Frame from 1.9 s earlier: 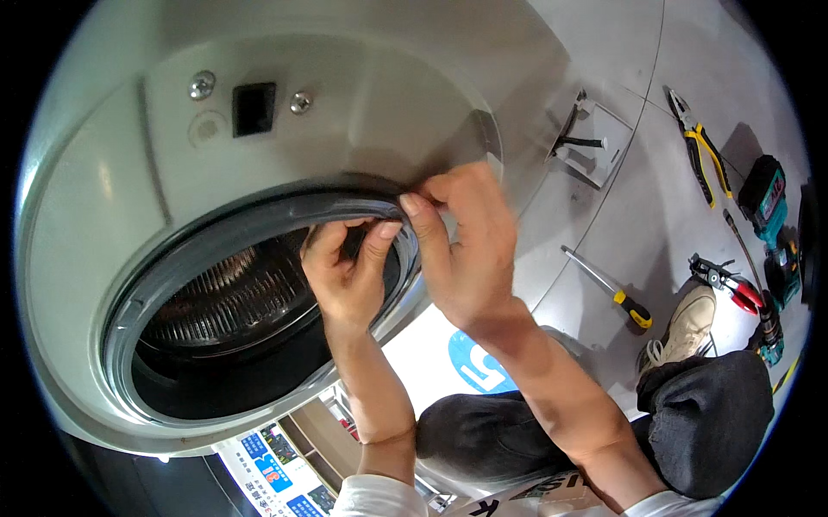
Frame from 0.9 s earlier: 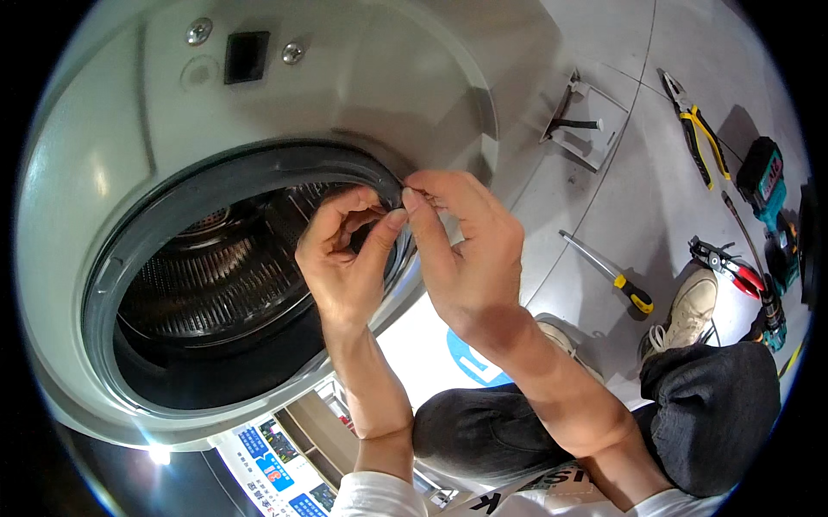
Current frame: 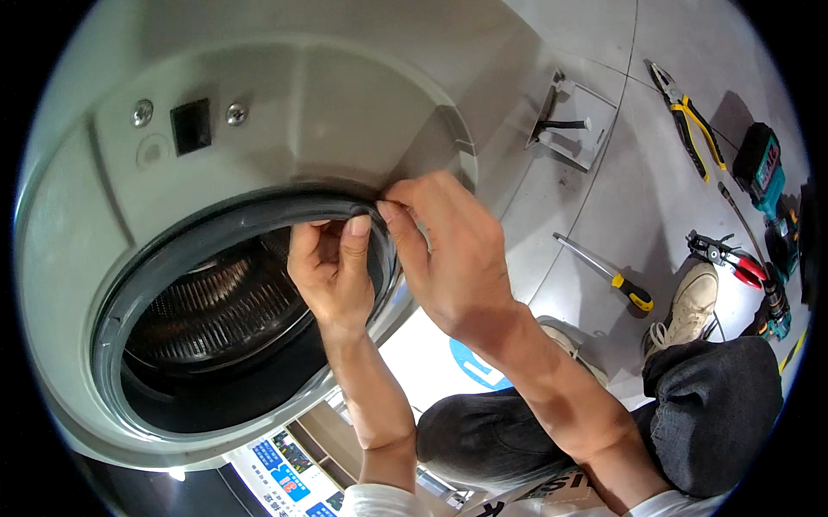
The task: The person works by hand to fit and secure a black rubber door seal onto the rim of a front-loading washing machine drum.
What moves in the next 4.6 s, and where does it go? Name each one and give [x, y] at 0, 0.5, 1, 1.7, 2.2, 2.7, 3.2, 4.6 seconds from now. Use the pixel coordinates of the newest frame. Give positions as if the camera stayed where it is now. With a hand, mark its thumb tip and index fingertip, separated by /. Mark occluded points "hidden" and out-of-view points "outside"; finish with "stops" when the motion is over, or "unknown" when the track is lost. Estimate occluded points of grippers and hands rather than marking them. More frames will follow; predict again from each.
black rubber door seal: [220, 227] [220, 226] [211, 198] [212, 195] [199, 181] [306, 144] [298, 137] [235, 139]
left hand: [366, 218]/[349, 207] [392, 232]/[377, 225] [397, 236]/[378, 229] [397, 242]/[381, 230] [402, 235]/[387, 235] [405, 250]/[392, 240] [394, 254]/[379, 246] [387, 254]/[379, 248]
right hand: [394, 210]/[399, 200] [408, 219]/[409, 213] [406, 224]/[408, 213] [407, 231]/[411, 221] [411, 225]/[416, 220] [416, 236]/[422, 226] [412, 242]/[411, 233] [417, 240]/[416, 238]

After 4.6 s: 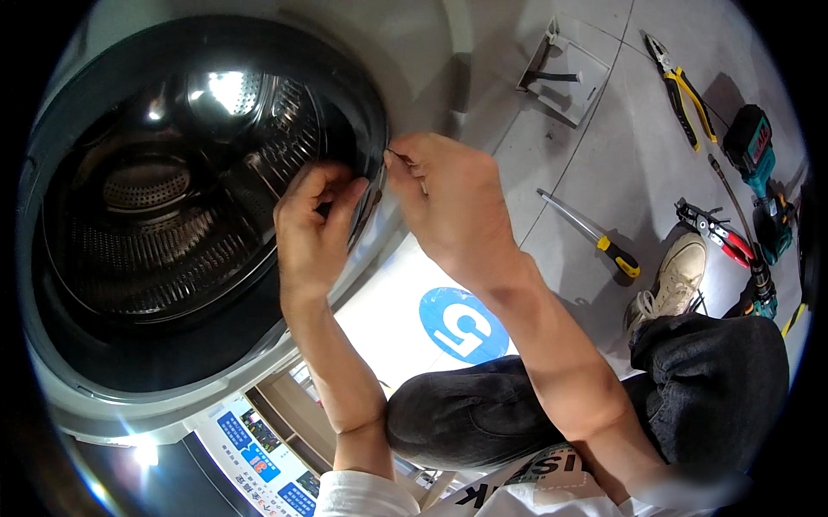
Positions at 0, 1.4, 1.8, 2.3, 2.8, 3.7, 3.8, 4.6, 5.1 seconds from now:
black rubber door seal: [213, 45] [339, 69] [258, 29] [206, 75] [192, 92] [118, 157] [80, 207] [95, 274] [184, 330]
left hand: [361, 185]/[353, 179] [366, 200]/[350, 196] [371, 199]/[354, 190] [383, 171]/[363, 163] [390, 169]/[367, 142] [282, 237]/[244, 221] [198, 310]/[136, 317] [194, 323]/[120, 357] [261, 347]/[213, 368]
right hand: [398, 160]/[397, 159] [390, 178]/[389, 169] [400, 157]/[400, 153] [389, 153]/[399, 154] [339, 121]/[388, 115] [184, 101]/[183, 62] [121, 147]/[59, 119] [133, 290]/[49, 341] [183, 338]/[136, 358]

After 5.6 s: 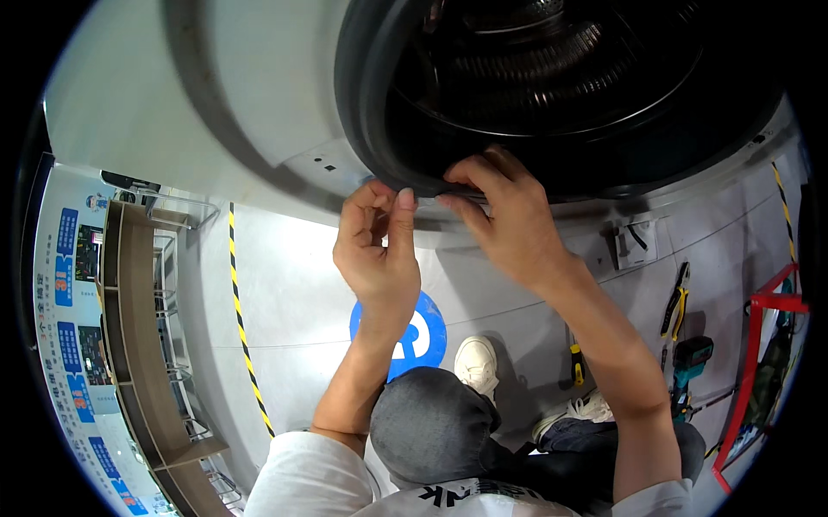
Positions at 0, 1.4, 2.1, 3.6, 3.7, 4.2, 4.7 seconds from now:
black rubber door seal: [420, 162] [454, 100] [425, 114] [466, 104] [467, 99] [497, 73] [488, 84]
left hand: [404, 195]/[394, 184] [464, 199]/[440, 197] [443, 189]/[420, 171] [452, 193]/[433, 200] [453, 192]/[439, 202] [468, 197]/[456, 185] [466, 209]/[453, 195]
right hand: [447, 202]/[453, 180] [486, 172]/[489, 161] [474, 166]/[469, 144] [473, 181]/[482, 166] [479, 180]/[484, 163] [499, 179]/[510, 159] [494, 184]/[493, 165]

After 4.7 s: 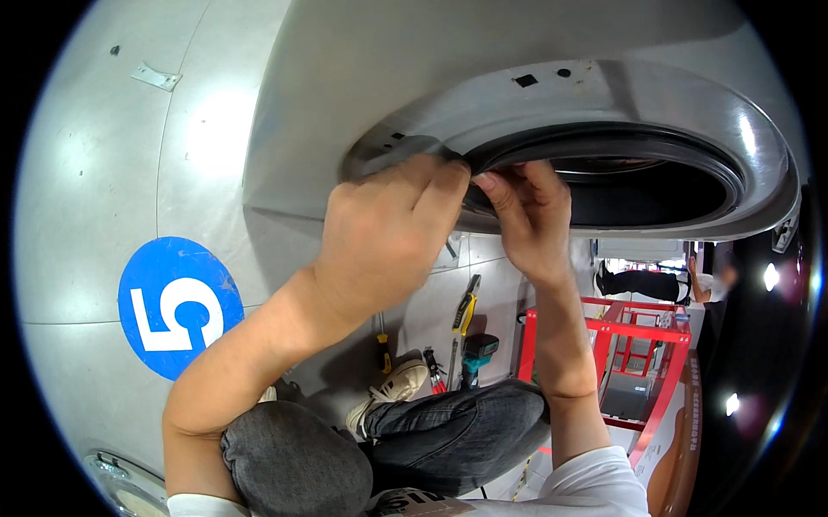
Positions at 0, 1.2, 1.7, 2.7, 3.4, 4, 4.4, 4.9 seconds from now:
black rubber door seal: [602, 141] [600, 136] [600, 124] [587, 142] [587, 139] [595, 124] [592, 110] [580, 106]
left hand: [443, 194]/[454, 177] [436, 184]/[433, 174] [433, 177]/[430, 173] [440, 183]/[440, 169] [438, 191]/[437, 172] [429, 178]/[434, 169] [433, 171]/[429, 162] [429, 178]/[424, 167]
right hand: [471, 181]/[478, 162] [452, 199]/[453, 165] [445, 193]/[453, 176] [473, 189]/[471, 169] [482, 172]/[488, 168] [464, 180]/[470, 172] [448, 182]/[466, 169] [458, 189]/[464, 177]

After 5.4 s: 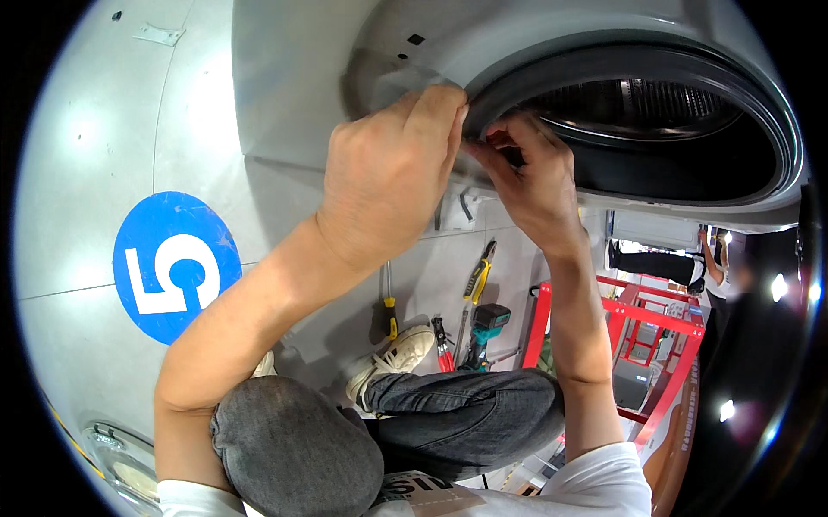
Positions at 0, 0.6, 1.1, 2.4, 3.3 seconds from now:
black rubber door seal: [621, 61] [607, 40] [621, 43] [533, 142] [489, 127]
left hand: [449, 118]/[451, 106] [434, 122]/[428, 114] [426, 131]/[426, 119] [599, 145]/[640, 155] [436, 121]/[462, 123]
right hand: [473, 145]/[485, 131] [475, 145]/[490, 128] [459, 118]/[488, 123] [444, 137]/[463, 109] [493, 168]/[504, 146]

